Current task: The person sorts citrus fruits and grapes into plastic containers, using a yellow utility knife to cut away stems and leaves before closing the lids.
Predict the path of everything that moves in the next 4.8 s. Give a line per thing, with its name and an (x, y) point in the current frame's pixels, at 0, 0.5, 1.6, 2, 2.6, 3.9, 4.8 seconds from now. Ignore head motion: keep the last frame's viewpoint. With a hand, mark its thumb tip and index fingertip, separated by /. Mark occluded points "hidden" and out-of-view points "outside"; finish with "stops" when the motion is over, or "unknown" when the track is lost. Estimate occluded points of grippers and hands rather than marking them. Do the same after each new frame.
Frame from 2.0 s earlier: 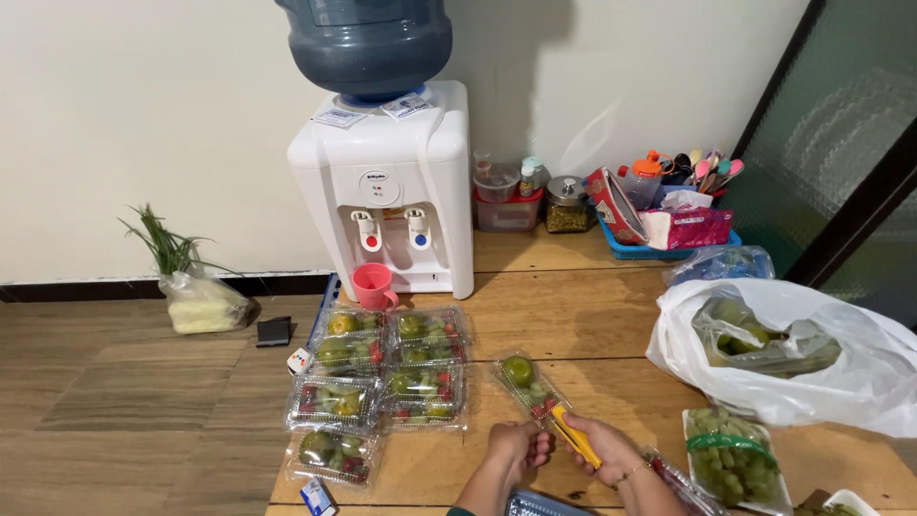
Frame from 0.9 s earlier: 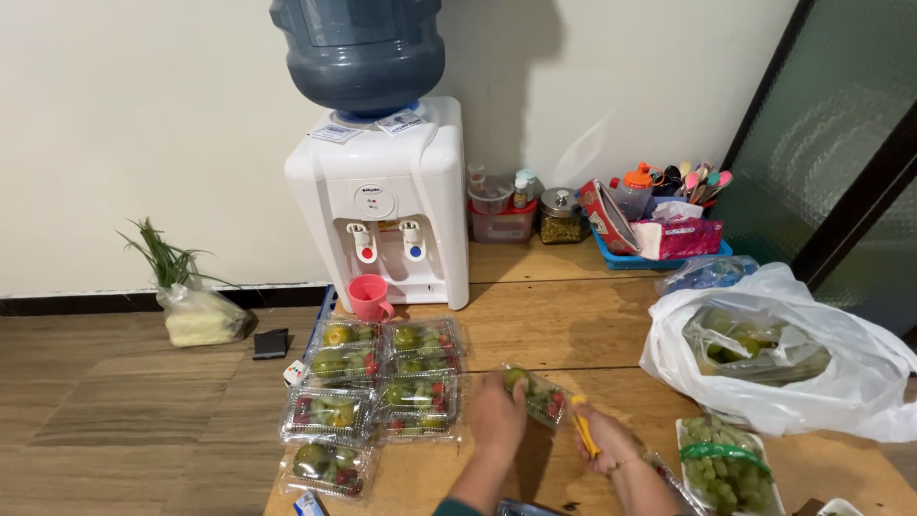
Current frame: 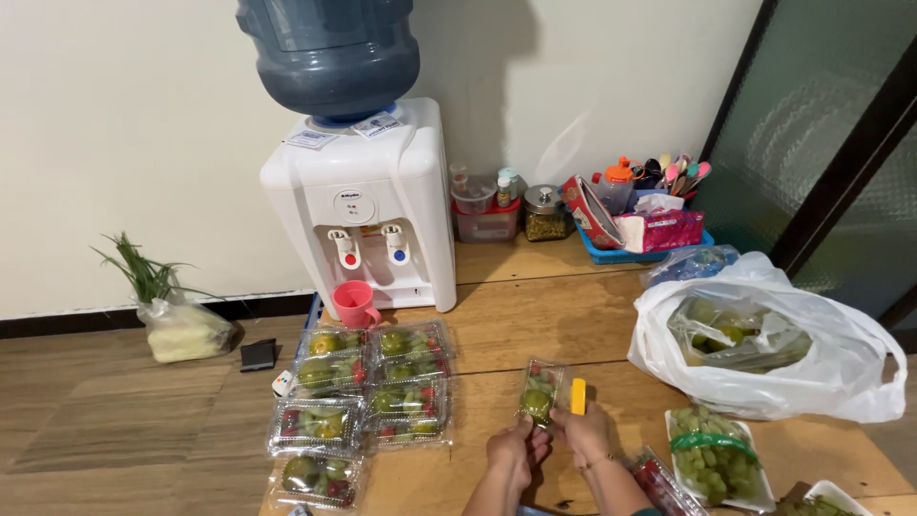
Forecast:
yellow stapler: (579, 397) (574, 385) (572, 433) (569, 447) (565, 450) (426, 316) (378, 311)
clear box filled with citrus, grapes and strawberries: (540, 393) (539, 387) (538, 383) (536, 386) (526, 380) (367, 339) (321, 329)
left hand: (528, 416)/(531, 424) (545, 412)/(552, 420) (546, 410)/(551, 416) (561, 402)/(566, 419) (530, 395)/(538, 415) (363, 354)/(353, 363) (319, 342)/(300, 338)
right hand: (555, 410)/(565, 404) (555, 400)/(568, 389) (572, 408)/(559, 428) (568, 415)/(560, 428) (562, 415)/(553, 450) (417, 335)/(437, 323) (372, 328)/(400, 310)

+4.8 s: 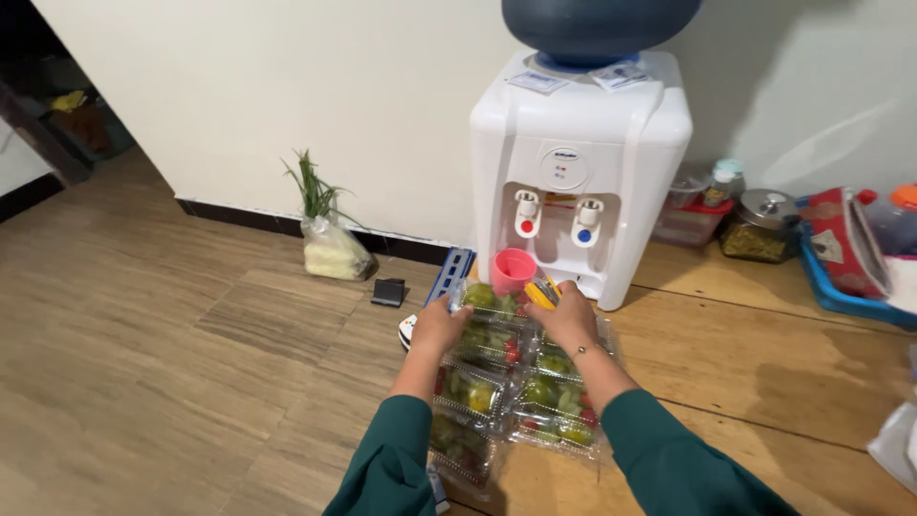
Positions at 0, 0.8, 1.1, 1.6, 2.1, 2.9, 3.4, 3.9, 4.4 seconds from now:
yellow stapler: (542, 294) (852, 490) (864, 504) stops
clear box filled with citrus, grapes and strawberries: (491, 301) (524, 314) stops
open clear clamshell container: hidden hidden hidden hidden hidden hidden outside (843, 496) (716, 509)
left hand: (468, 307)/(448, 296) outside (661, 502)/(676, 481) (637, 483)/(645, 469) (641, 473)/(651, 468) (637, 470)/(641, 459) (659, 457)/(657, 452) (711, 407)/(694, 408) (624, 454)/(622, 464)
right hand: (526, 309)/(559, 297) (785, 505)/(797, 474) outside outside outside outside outside outside outside

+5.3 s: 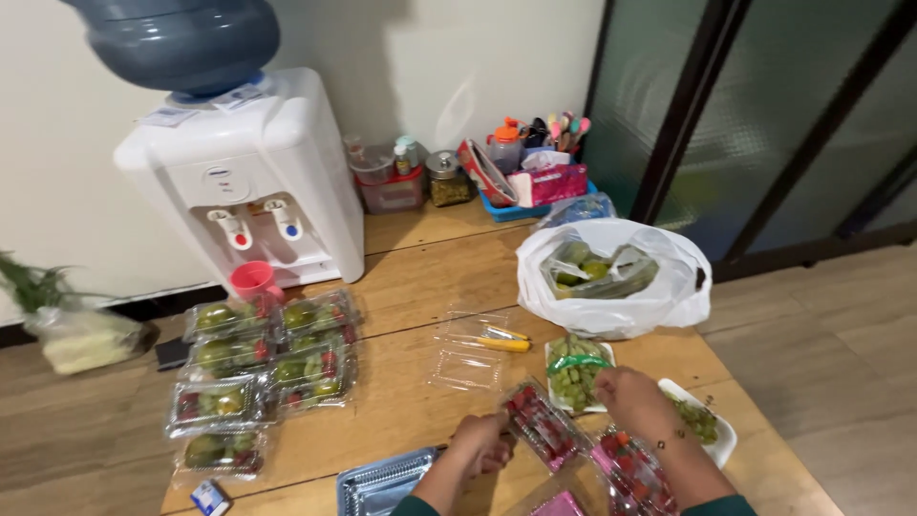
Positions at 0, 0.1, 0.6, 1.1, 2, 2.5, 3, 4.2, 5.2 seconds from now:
clear pack full of strawberries: (542, 426) (541, 427) (515, 397) stops
nearly empty strawberry pack with pink liner: (557, 505) (557, 505) (557, 505) (516, 495) (461, 416) (454, 403) (426, 396) (418, 423) (401, 410)
white foam tray of loose grapes: (699, 421) (699, 421) (699, 421) (699, 421) (699, 421) (699, 421) (699, 421) (699, 421) (681, 440)
handful of strawberries: hidden hidden hidden hidden (462, 440) (443, 434) (427, 429) (419, 348) (418, 344)
left hand: (506, 415)/(510, 431) (520, 424)/(519, 438) (501, 448)/(490, 436) (485, 459)/(469, 440) (450, 402)/(482, 398) (443, 406)/(466, 403) (418, 401)/(435, 395) (393, 435)/(397, 426) (669, 505)/(664, 460)
right hand: (598, 392)/(601, 387) (608, 387)/(611, 382) (560, 498)/(533, 442) outside/(513, 453) (483, 473)/(480, 427) (467, 436)/(458, 429) (431, 431)/(426, 417) (421, 335)/(423, 328) (692, 425)/(696, 411)

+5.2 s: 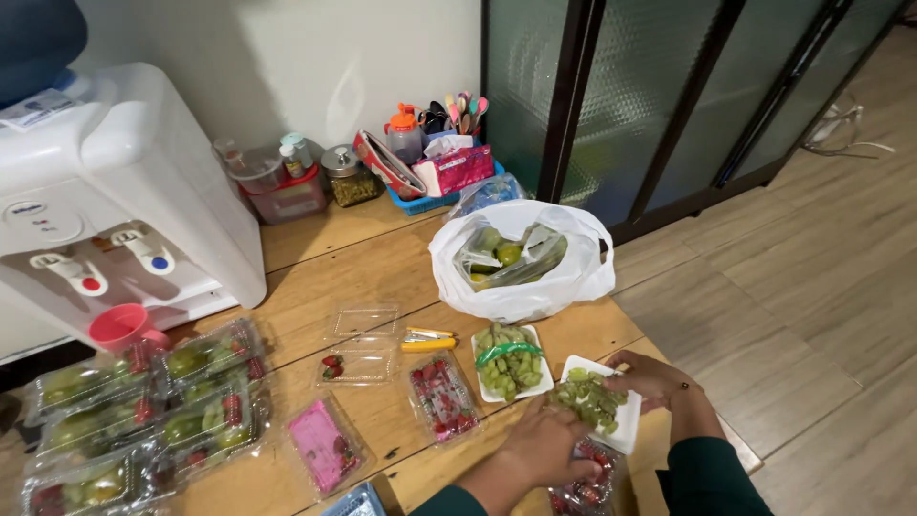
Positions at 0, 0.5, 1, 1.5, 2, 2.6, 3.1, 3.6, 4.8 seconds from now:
clear pack full of strawberries: (443, 396) (430, 386) (435, 395) (442, 418) (442, 418) (442, 418) hidden hidden hidden
white foam tray of loose grapes: (596, 403) (599, 397) (581, 364) (435, 365) (407, 379) (440, 389) (445, 399) (420, 413) (420, 413)
small sprig of green grapes: hidden hidden (536, 342) (536, 342) (536, 342) (490, 377) (466, 345) (446, 364) (387, 391)
left hand: (591, 471)/(583, 427) (453, 382)/(440, 372) (419, 408)/(402, 389) (399, 356)/(406, 348) (366, 367)/(375, 359) (400, 375)/(405, 368) (414, 403)/(417, 403) (431, 371)/(434, 362) (354, 386)/(356, 385)
right hand: (605, 386)/(607, 370) (605, 369)/(599, 373) (601, 333)/(594, 330) (465, 338)/(463, 342) (485, 368)/(480, 357) (488, 374)/(490, 367) (466, 342)/(463, 333) (443, 354)/(442, 339) (377, 380)/(378, 388)

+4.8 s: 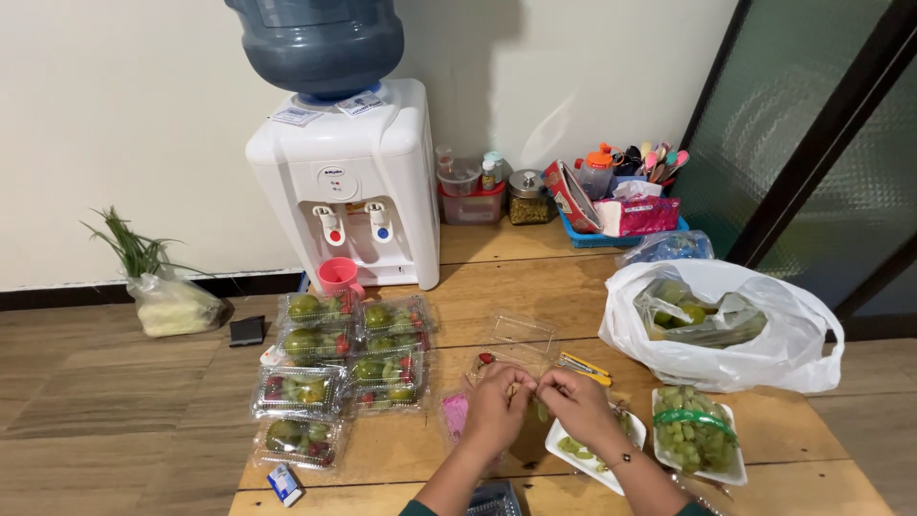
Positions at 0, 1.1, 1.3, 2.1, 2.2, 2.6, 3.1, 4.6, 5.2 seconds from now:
small sprig of green grapes: (540, 403) (510, 390) (515, 395) (506, 401) (505, 397) (476, 388) (469, 398) (471, 384) (489, 382)
left hand: (528, 387)/(529, 387) (501, 368)/(499, 372) (498, 370)/(498, 374) (501, 402)/(496, 402) (499, 397)/(496, 393) (475, 376)/(472, 372) (470, 371)/(471, 381) (465, 355)/(469, 359) (479, 356)/(485, 357)
right hand: (541, 390)/(539, 397) (514, 390)/(514, 395) (517, 383)/(512, 388) (511, 404)/(515, 406) (510, 397)/(516, 397) (546, 350)/(550, 357) (526, 383)/(529, 383) (514, 364)/(517, 363) (506, 369)/(498, 364)

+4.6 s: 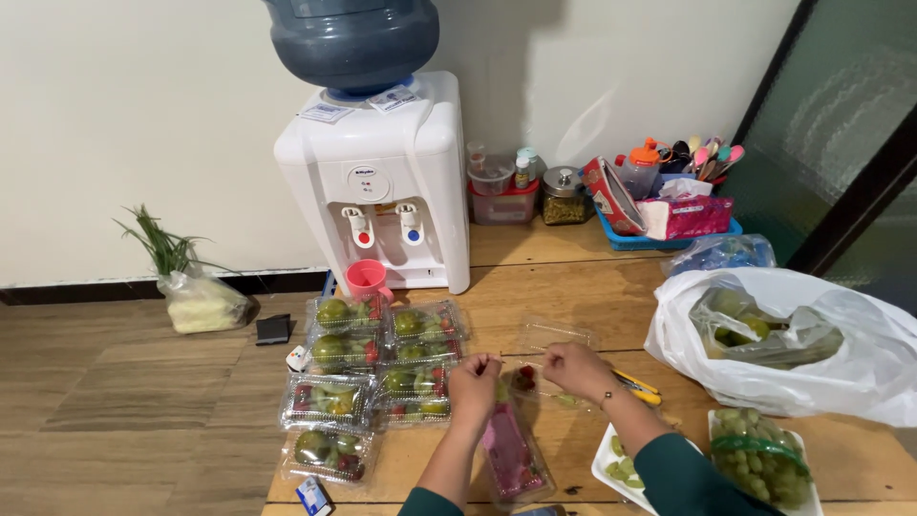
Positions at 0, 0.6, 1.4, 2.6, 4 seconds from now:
small sprig of green grapes: (502, 388) (520, 387) (540, 388) (484, 354) (519, 398)
left hand: (496, 359)/(500, 363) (512, 362)/(518, 363) (537, 381)/(531, 389) (490, 354)/(485, 360) (507, 390)/(506, 387)
right hand: (547, 369)/(550, 369) (541, 376)/(531, 371) (544, 389)/(543, 386) (580, 357)/(583, 362) (516, 389)/(517, 391)

